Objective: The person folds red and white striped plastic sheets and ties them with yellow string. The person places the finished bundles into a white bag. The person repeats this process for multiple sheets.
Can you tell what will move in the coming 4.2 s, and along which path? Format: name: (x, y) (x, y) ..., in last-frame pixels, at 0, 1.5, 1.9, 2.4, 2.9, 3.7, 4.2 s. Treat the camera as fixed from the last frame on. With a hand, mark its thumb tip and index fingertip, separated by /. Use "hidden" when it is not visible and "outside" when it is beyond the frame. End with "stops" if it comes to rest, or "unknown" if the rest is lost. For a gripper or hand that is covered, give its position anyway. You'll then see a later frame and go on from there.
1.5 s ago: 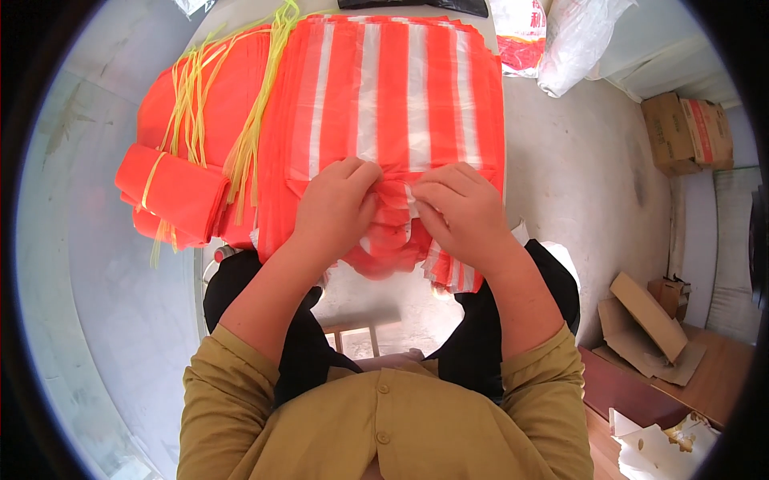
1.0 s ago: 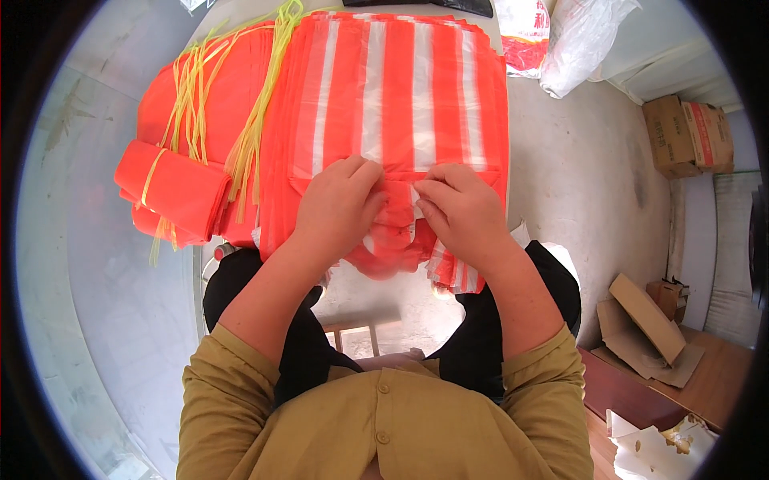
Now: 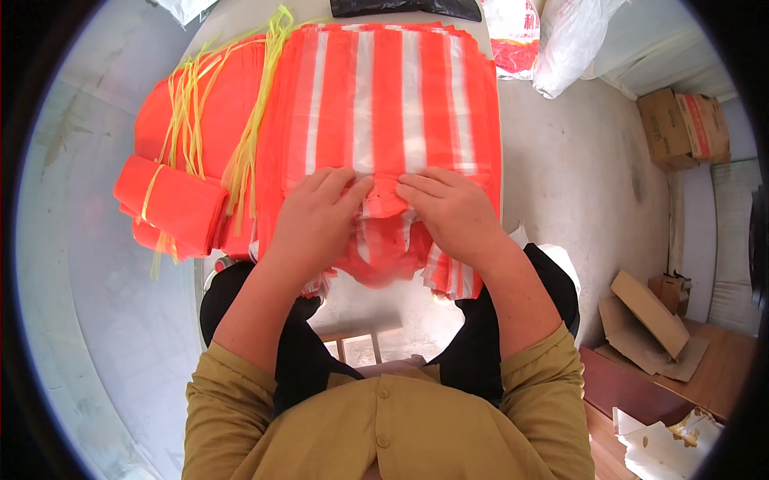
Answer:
red and white striped plastic bag bundle: (387, 122) (371, 157) (375, 153) (371, 153) (373, 184) stops
left hand: (342, 213)/(368, 179) (286, 210)/(284, 194) (284, 230)/(292, 190) (259, 218)/(275, 190) (252, 195)/(256, 199) (264, 170)/(264, 176) (277, 170)/(265, 168)
right hand: (425, 208)/(401, 187) (458, 202)/(458, 194) (453, 231)/(449, 193) (475, 214)/(455, 188) (483, 194)/(483, 191) (467, 177)/(465, 159) (470, 181)/(476, 162)

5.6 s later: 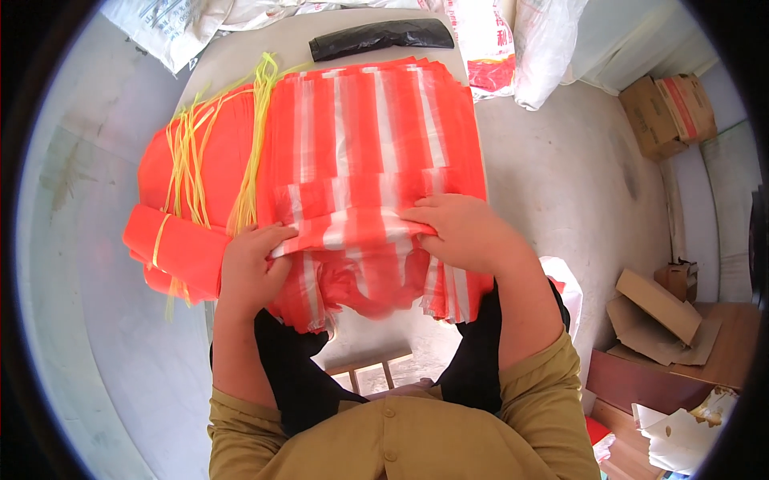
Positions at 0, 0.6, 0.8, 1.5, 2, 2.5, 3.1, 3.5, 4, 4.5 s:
red and white striped plastic bag bundle: (361, 216) (364, 198) (370, 197) (387, 195) (375, 205) (414, 233) (422, 253) (388, 222) (389, 217) (376, 212)
left hand: (285, 257)/(290, 230) (331, 230)/(343, 185) (321, 228)/(341, 185) (333, 209)/(353, 184) (316, 227)/(339, 201) (337, 273)/(347, 238) (355, 300)/(369, 239) (358, 263)/(347, 210) (377, 254)/(357, 194) (372, 260)/(363, 203)
right hand: (425, 243)/(408, 217) (399, 218)/(384, 183) (431, 223)/(423, 202) (476, 209)/(478, 198) (430, 209)/(411, 188) (478, 183)/(472, 165) (488, 170)/(485, 163) (518, 138)/(510, 130) (404, 203)/(412, 165) (393, 209)/(383, 196)

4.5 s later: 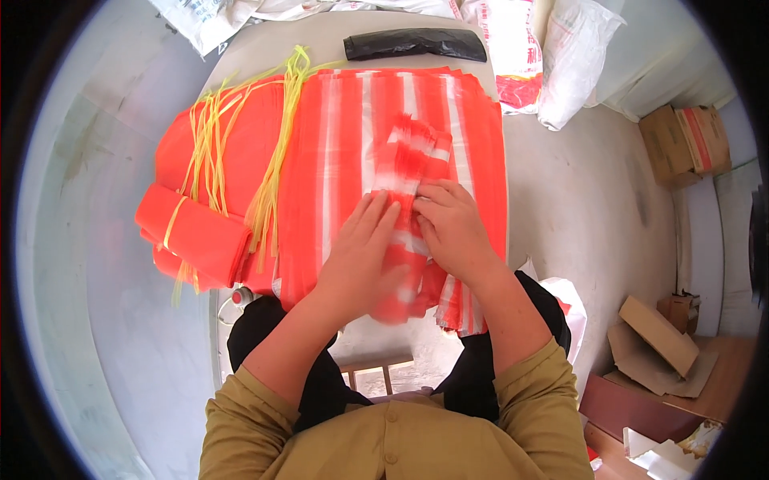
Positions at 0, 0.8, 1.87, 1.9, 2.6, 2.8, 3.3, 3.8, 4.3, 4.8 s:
red and white striped plastic bag bundle: (405, 218) (402, 217) (392, 230) (390, 228) (396, 230) (399, 232) (401, 234) (405, 231) (391, 240) (417, 239)
yellow string: hidden hidden hidden hidden hidden hidden hidden (249, 180) (310, 179) (342, 199)
left hand: (396, 265)/(393, 207) (385, 265)/(400, 220) (340, 259)/(340, 228) (319, 244)/(318, 217) (256, 231)/(247, 220) (250, 228)/(244, 216) (252, 229)/(246, 218) (239, 211)/(238, 203) (384, 268)/(397, 264) (399, 254)/(397, 229)
right hand: (421, 217)/(413, 203) (409, 193)/(419, 154) (386, 225)/(411, 154) (385, 226)/(413, 155) (389, 219)/(426, 162) (393, 216)/(430, 164) (398, 214)/(433, 168) (406, 211)/(440, 169) (401, 212)/(423, 186) (426, 217)/(458, 179)

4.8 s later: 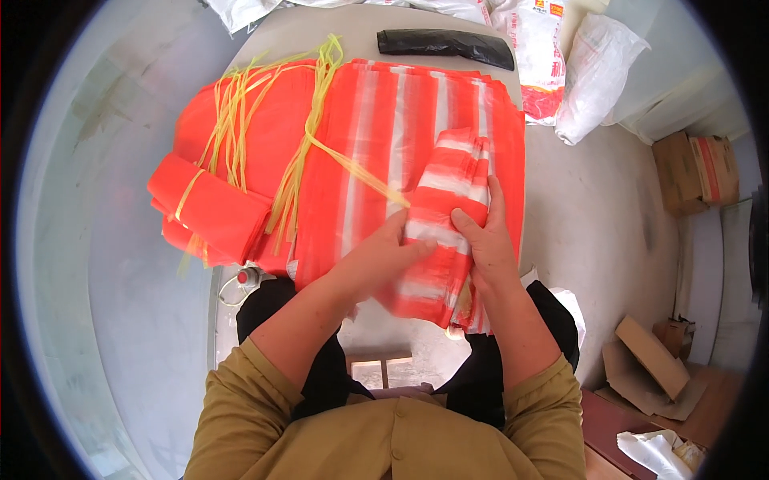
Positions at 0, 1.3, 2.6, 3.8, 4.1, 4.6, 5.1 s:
yellow string: (373, 182) (479, 207) (433, 201) (434, 219) (433, 213) (422, 210) (436, 213)
left hand: (425, 241)/(422, 218) (437, 244)/(423, 193) (435, 215)/(439, 190) (418, 214)/(414, 215) (410, 211)/(392, 209) (409, 215)/(394, 215) (430, 215)/(434, 208)
right hand: (455, 207)/(484, 176) (493, 206)/(479, 209) (432, 211)/(431, 209) (440, 217)/(437, 205) (455, 217)/(458, 215) (429, 211)/(434, 212) (427, 214)/(428, 212)

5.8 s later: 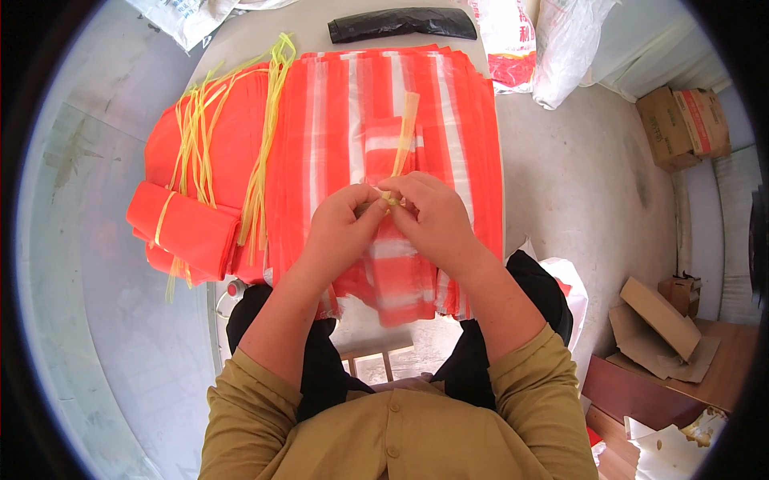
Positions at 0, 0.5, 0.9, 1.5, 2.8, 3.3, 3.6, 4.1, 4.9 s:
red and white striped plastic bag bundle: (399, 222) (399, 222) (399, 222) (399, 227) (473, 343) (585, 298) (540, 314) (540, 315) (544, 329)
yellow string: (390, 199) (385, 202) (385, 204) (391, 213) (468, 340) (585, 302) (547, 312) (548, 313) (546, 334)
left hand: (383, 208)/(381, 205) (376, 202)/(375, 209) (372, 194)/(373, 203) (373, 237)/(369, 225) (470, 265)/(466, 245) (483, 297)/(490, 290) (415, 345)/(413, 340) (398, 345)/(396, 341) (360, 400)/(359, 380)
right hand: (395, 206)/(386, 188) (390, 206)/(381, 191) (397, 212)/(391, 206) (425, 221)/(426, 174) (500, 413)/(513, 358) (583, 340)/(589, 318) (540, 344)/(546, 331) (532, 351)/(555, 337) (532, 353)/(534, 344)

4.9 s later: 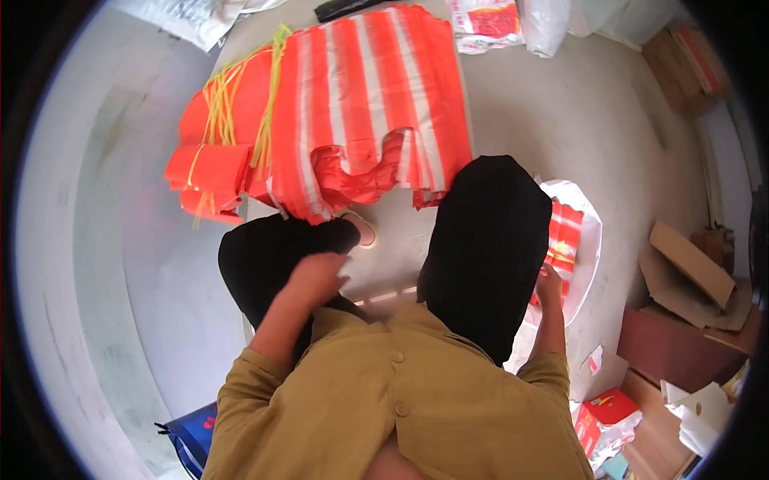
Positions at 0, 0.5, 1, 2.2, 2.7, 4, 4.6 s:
left hand: (345, 282)/(346, 263) (245, 282)/(228, 284) (274, 311)/(271, 311) (279, 290)/(260, 270) (260, 243)/(251, 229) (284, 222)/(270, 225) (280, 228)/(266, 228)
right hand: (537, 268)/(540, 261) (521, 222)/(521, 209) (385, 300)/(367, 281) (378, 298)/(366, 284) (379, 292)/(369, 278) (384, 236)/(383, 225) (381, 237)/(378, 225)

